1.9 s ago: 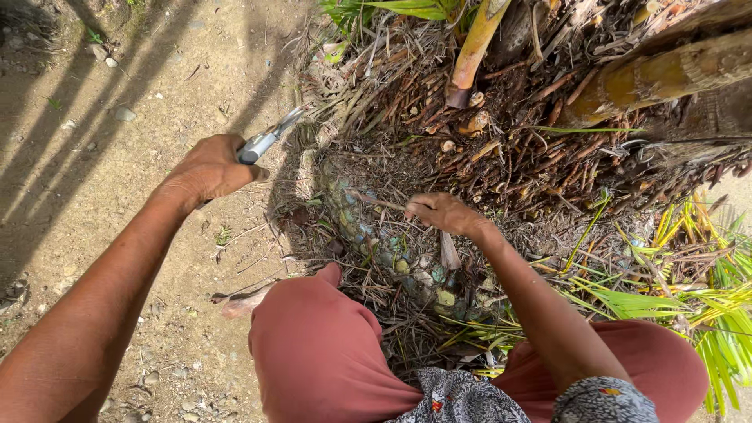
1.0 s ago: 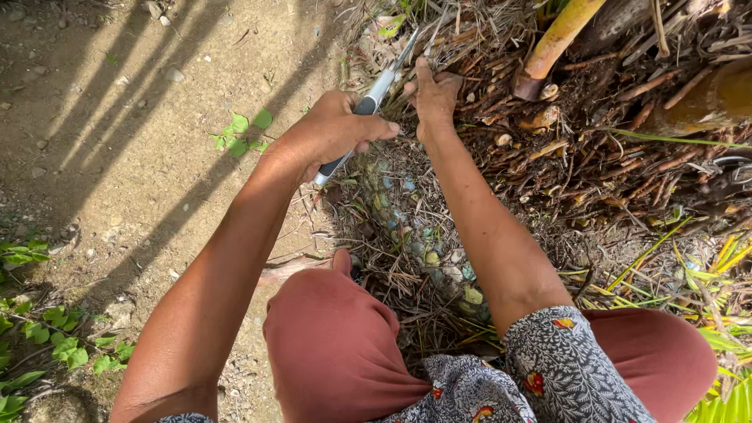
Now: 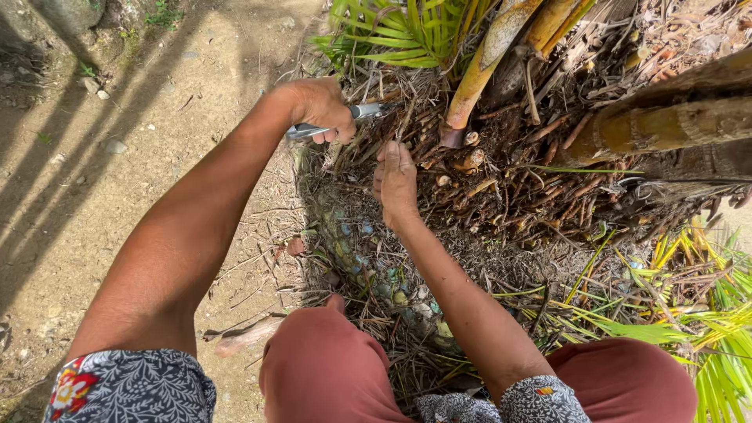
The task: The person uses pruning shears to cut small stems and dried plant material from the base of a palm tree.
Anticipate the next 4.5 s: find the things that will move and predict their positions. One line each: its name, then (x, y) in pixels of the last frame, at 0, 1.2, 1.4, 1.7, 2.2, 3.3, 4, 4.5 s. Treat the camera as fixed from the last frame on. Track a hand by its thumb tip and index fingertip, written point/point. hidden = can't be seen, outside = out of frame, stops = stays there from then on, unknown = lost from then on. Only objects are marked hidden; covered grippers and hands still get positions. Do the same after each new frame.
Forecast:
grey and white pruning shears: (343, 118) (274, 184) (283, 234) (308, 256) (337, 248) (332, 225) (328, 219) (300, 227)
left hand: (348, 140)/(335, 136) (288, 213)/(274, 205) (303, 247)/(295, 247) (316, 263)/(320, 264) (333, 251)/(349, 259) (323, 222)/(342, 233) (322, 233)/(320, 231) (296, 233)/(305, 239)
right hand: (391, 144)/(383, 160) (419, 277)/(440, 282) (436, 261)/(431, 256) (370, 194)/(361, 179) (369, 183)/(371, 191) (363, 206)/(372, 209) (365, 212)/(375, 215) (369, 213)/(379, 216)

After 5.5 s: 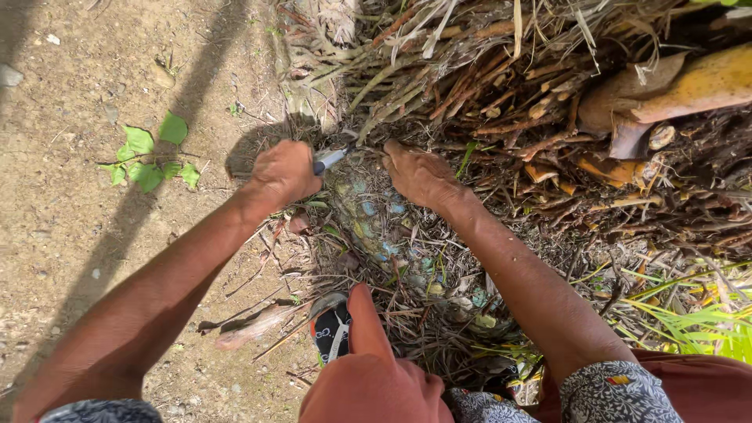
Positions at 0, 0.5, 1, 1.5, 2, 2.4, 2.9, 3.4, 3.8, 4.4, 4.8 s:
grey and white pruning shears: (325, 162) (220, 237) (429, 191) (449, 156) (351, 235) (374, 204) (381, 192) (387, 191) (396, 205) (286, 127) (316, 141)
left hand: (316, 181)/(308, 180) (254, 256)/(234, 238) (446, 193)/(445, 194) (470, 167)/(466, 170) (363, 235)/(370, 238) (378, 210)/(393, 210) (383, 191)/(398, 202) (372, 194)/(409, 195) (392, 212)/(415, 215) (364, 178)/(341, 158) (370, 181)/(349, 158)
right hand: (388, 159)/(397, 158) (521, 260)/(540, 259) (511, 209)/(502, 200) (525, 227)/(525, 221) (407, 136)/(406, 107) (417, 140)/(413, 130) (415, 168)/(408, 145) (411, 134)/(416, 134) (423, 149)/(418, 150) (333, 160)/(330, 154) (286, 174)/(290, 158)

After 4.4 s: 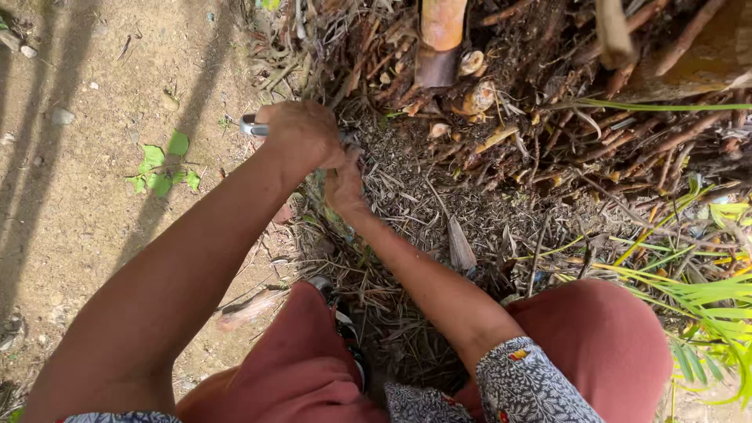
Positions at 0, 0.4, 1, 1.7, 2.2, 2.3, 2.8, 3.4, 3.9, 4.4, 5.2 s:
grey and white pruning shears: (254, 125) (283, 135) (276, 138) (298, 126) (292, 124) (300, 126) (307, 120) (269, 101) (292, 203) (342, 229) (380, 189)
left hand: (330, 167)/(311, 151) (340, 170)/(321, 151) (335, 170)/(321, 135) (316, 149)/(292, 137) (316, 146)/(303, 130) (317, 148)/(297, 135) (317, 145)/(303, 128) (322, 129)/(317, 111) (309, 207)/(306, 218) (339, 234)/(365, 236) (378, 182)/(394, 188)
right hand: (331, 161)/(333, 157) (295, 176)/(302, 164) (336, 178)/(347, 167) (359, 185)/(355, 149) (368, 186)/(361, 144) (370, 186)/(361, 143) (377, 174)/(367, 137) (371, 170)/(368, 137) (377, 152)/(377, 127) (386, 131)/(402, 127) (418, 146)/(419, 125)

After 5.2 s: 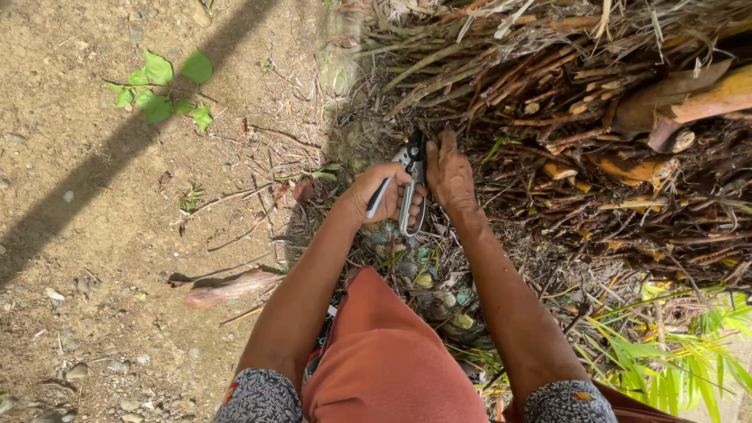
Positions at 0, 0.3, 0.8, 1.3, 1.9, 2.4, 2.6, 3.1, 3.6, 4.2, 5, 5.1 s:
grey and white pruning shears: (404, 182) (408, 184) (403, 188) (374, 207) (417, 131) (432, 123) (429, 130) (407, 123) (425, 97) (366, 148) (405, 150) (402, 158)
left hand: (406, 175)/(418, 186) (418, 180)/(418, 194) (413, 184)/(417, 195) (386, 227)/(388, 221) (414, 161)/(394, 155) (420, 146)/(409, 142) (427, 151)/(411, 146) (387, 146)/(376, 131) (402, 111)/(398, 95) (360, 183)/(349, 168) (382, 168)/(376, 156) (384, 180)/(376, 159)
right hand: (435, 149)/(441, 128) (436, 148)/(447, 135) (429, 156)/(433, 130) (446, 120)/(434, 122) (468, 139)/(451, 156) (458, 136)/(445, 150) (454, 134)/(443, 145) (423, 132)/(435, 130) (422, 132)/(431, 128) (452, 157)/(442, 170) (437, 153)/(460, 128) (439, 134)/(471, 101)

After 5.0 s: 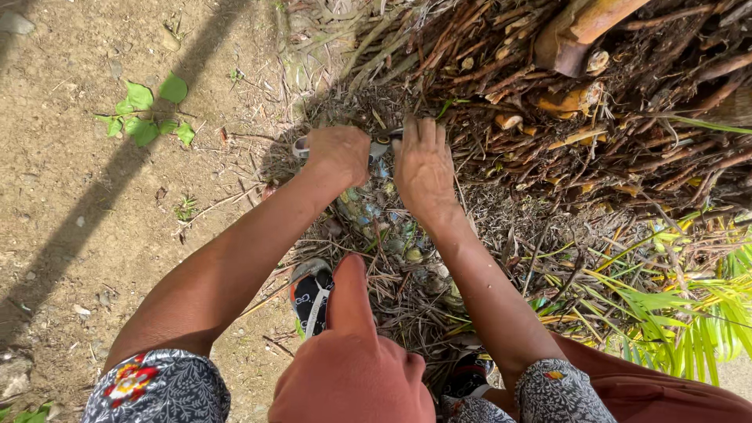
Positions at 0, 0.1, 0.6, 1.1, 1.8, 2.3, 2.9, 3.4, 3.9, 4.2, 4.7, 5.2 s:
grey and white pruning shears: (371, 149) (370, 158) (342, 173) (344, 172) (358, 136) (369, 160) (320, 236) (329, 219) (352, 200) (358, 197) (380, 172) (381, 175)
left hand: (351, 170)/(345, 159) (356, 181)/(345, 162) (338, 198)/(321, 173) (352, 191)/(349, 192) (380, 151)/(364, 153) (363, 181)/(352, 165) (341, 250)/(338, 237) (344, 222)/(354, 225) (357, 199)/(371, 205) (357, 200)/(378, 210) (384, 164)/(398, 179) (393, 174)/(389, 184)
right hand: (400, 147)/(418, 118) (400, 128)/(423, 91) (425, 135)/(425, 128) (429, 144)/(434, 131) (418, 156)/(414, 156) (391, 188)/(387, 190) (434, 134)/(450, 127) (414, 144)/(405, 137) (415, 115)/(407, 101) (396, 116)/(412, 109) (408, 123)/(421, 126) (407, 126)/(418, 125)

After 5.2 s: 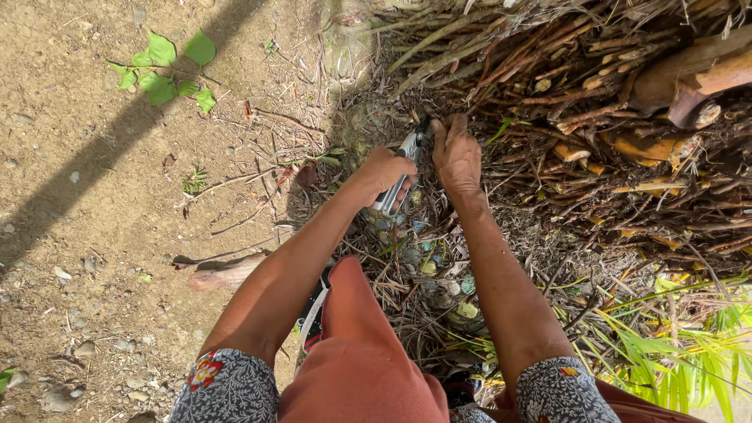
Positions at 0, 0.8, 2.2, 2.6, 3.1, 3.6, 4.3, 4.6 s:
grey and white pruning shears: (402, 168) (365, 196) (413, 172) (395, 198) (340, 182) (315, 160) (343, 144) (354, 114)
left hand: (415, 169)/(409, 179) (383, 198)/(378, 203) (426, 171)/(428, 185) (415, 204)/(405, 212) (361, 209)/(347, 195) (335, 180)/(318, 173) (350, 178)/(315, 143) (341, 152)/(326, 135)
right hand: (439, 121)/(448, 122) (427, 111)/(433, 118) (443, 117)/(448, 134) (443, 122)/(453, 126) (458, 228)/(470, 245) (435, 176)/(435, 175) (396, 80)/(401, 76) (403, 84)/(402, 81)

